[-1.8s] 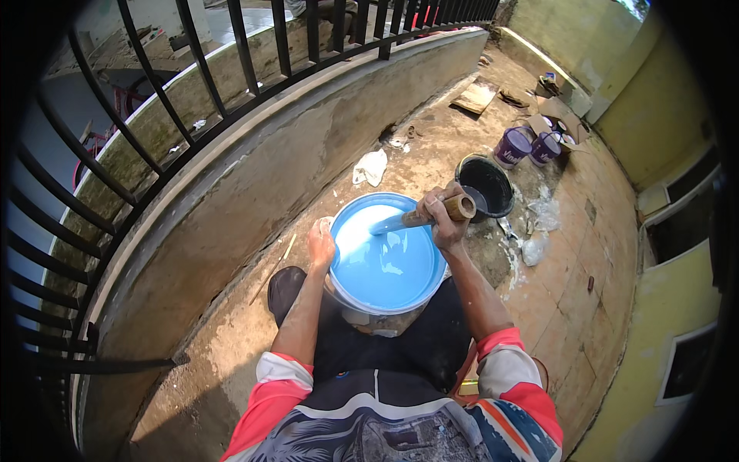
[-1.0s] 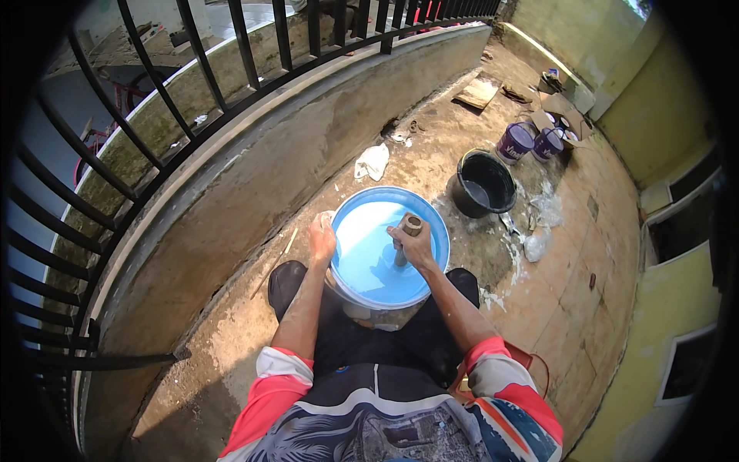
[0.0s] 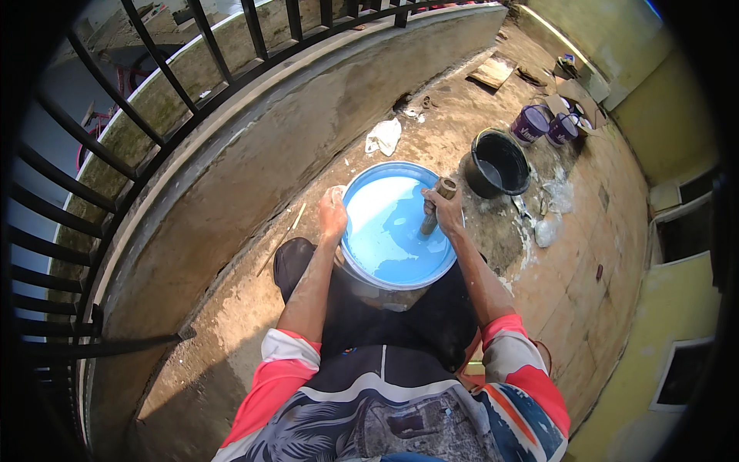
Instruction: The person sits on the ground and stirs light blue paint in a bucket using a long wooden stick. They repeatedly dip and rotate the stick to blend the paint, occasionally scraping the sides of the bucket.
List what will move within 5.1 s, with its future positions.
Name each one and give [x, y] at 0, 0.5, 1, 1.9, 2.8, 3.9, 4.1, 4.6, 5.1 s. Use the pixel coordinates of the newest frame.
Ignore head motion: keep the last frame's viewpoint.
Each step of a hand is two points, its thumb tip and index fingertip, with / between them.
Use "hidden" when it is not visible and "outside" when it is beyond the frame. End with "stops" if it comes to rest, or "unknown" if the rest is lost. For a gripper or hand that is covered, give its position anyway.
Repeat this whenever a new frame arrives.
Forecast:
long wooden stirring stick: [435, 210] [400, 160] [396, 163] [436, 182] [418, 201] [432, 170] [401, 181] [428, 182] [423, 189]
right hand: [423, 190]/[433, 194] [384, 153]/[390, 158] [378, 154]/[384, 165] [427, 165]/[432, 173] [418, 179]/[426, 182] [414, 163]/[420, 169] [393, 163]/[400, 170] [409, 175]/[417, 181] [419, 166]/[425, 173]

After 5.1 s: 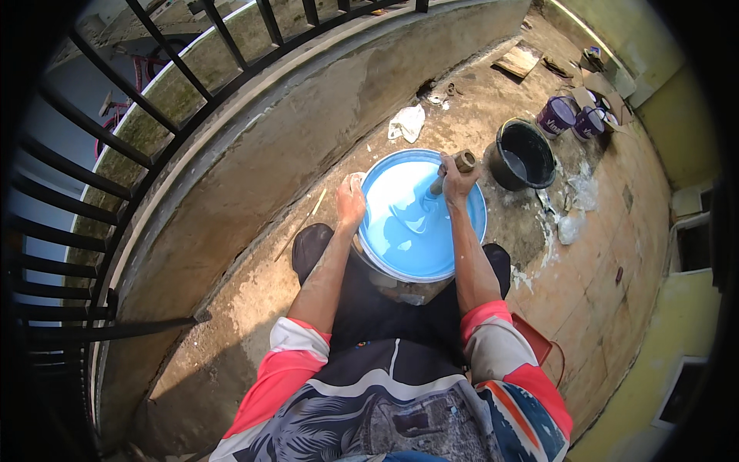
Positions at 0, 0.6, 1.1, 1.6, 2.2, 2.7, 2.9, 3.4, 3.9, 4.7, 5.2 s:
long wooden stirring stick: [445, 179] [432, 194] [442, 184] [435, 185] [405, 200] [423, 191] [427, 171] [469, 190] [525, 174] [536, 175] [532, 173]
right hand: [440, 156]/[447, 163] [419, 175]/[427, 179] [420, 167]/[428, 174] [422, 170]/[429, 177] [395, 185]/[405, 187] [404, 178]/[412, 182] [412, 159]/[419, 165] [463, 158]/[471, 161] [633, 106]/[629, 110] [663, 174]/[659, 186] [659, 165]/[654, 183]

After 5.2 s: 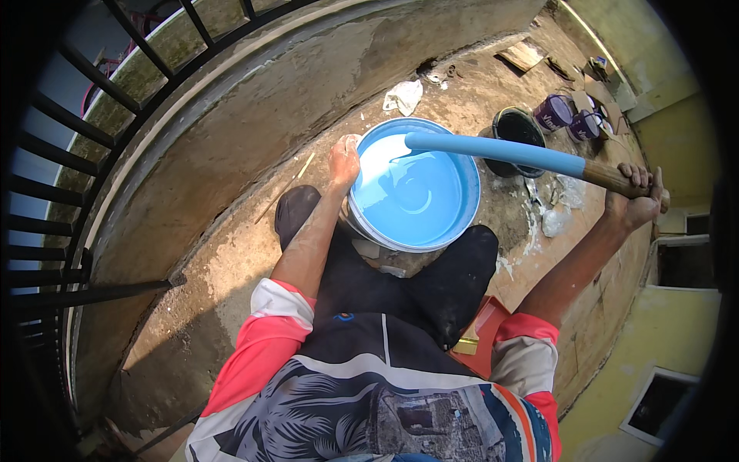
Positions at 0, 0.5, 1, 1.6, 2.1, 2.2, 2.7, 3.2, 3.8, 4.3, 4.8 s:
long wooden stirring stick: [531, 156] [533, 156] [533, 156] [535, 157] [535, 148] [537, 150] [525, 156] [528, 156] [445, 151] [444, 180] [452, 148]
right hand: [656, 171]/[650, 186] [657, 171]/[653, 177] [657, 169]/[652, 180] [659, 170]/[652, 186] [656, 165]/[649, 176] [654, 163]/[646, 174] [639, 156]/[631, 167] [642, 158]/[633, 170] [481, 116]/[483, 127] [439, 135]/[446, 147] [454, 125]/[461, 136]

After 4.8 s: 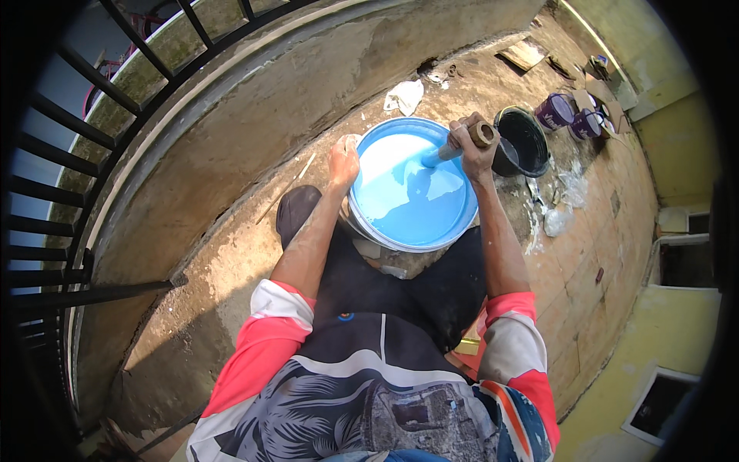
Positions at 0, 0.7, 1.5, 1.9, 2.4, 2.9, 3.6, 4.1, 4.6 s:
long wooden stirring stick: [451, 148] [473, 185] [464, 157] [454, 181] [472, 152] [431, 168] [508, 148] [466, 159] [466, 191]
right hand: [453, 125]/[461, 135] [524, 150]/[522, 162] [485, 136]/[492, 145] [461, 152]/[470, 158] [534, 124]/[535, 135] [436, 139]/[444, 148] [603, 94]/[591, 94] [469, 137]/[478, 146] [502, 148]/[505, 156]

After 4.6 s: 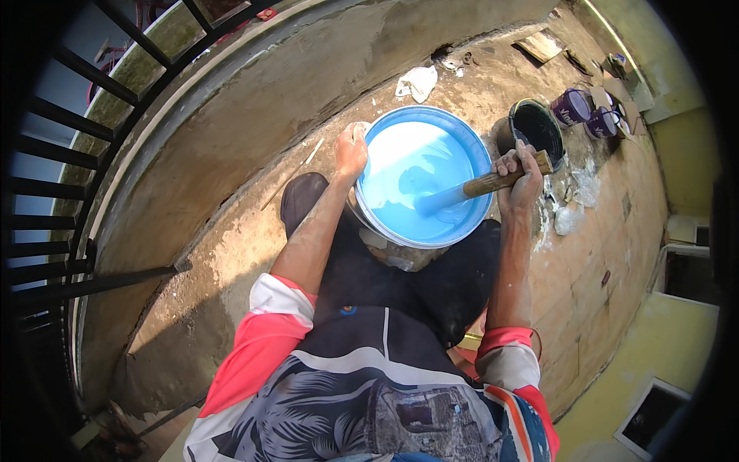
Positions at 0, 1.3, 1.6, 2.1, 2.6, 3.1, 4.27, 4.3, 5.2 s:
long wooden stirring stick: [478, 187] [445, 169] [484, 175] [521, 137] [475, 178] [520, 163] [446, 147] [441, 150] [497, 121]
right hand: [518, 143]/[520, 153] [453, 141]/[463, 150] [511, 114]/[517, 123] [590, 99]/[588, 107] [480, 149]/[488, 156] [639, 138]/[631, 156] [459, 116]/[466, 128] [451, 119]/[459, 130] [564, 83]/[566, 100]

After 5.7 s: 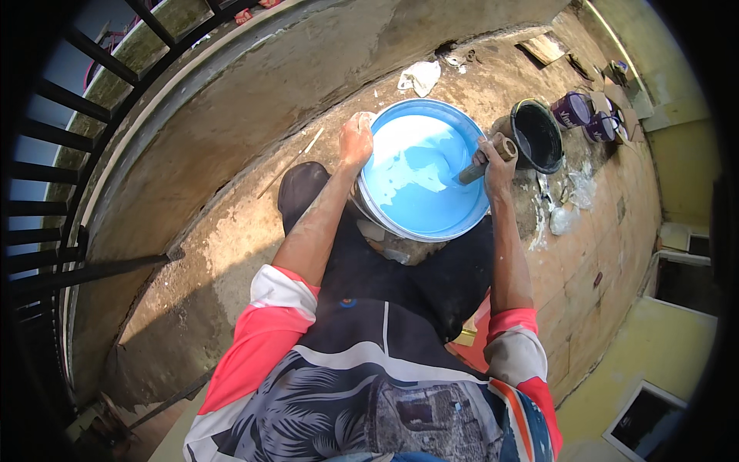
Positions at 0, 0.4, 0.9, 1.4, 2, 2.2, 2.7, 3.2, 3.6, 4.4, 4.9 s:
long wooden stirring stick: [479, 167] [490, 159] [482, 135] [502, 165] [477, 136] [483, 170] [476, 138] [455, 169] [474, 132] [457, 156] [460, 134]
right hand: [481, 138]/[489, 145] [576, 124]/[572, 135] [523, 108]/[529, 119] [539, 110]/[540, 116] [483, 112]/[494, 125] [482, 146]/[491, 154] [531, 112]/[537, 124] [454, 137]/[466, 144] [515, 79]/[523, 97] [449, 121]/[459, 131] [463, 113]/[474, 121]

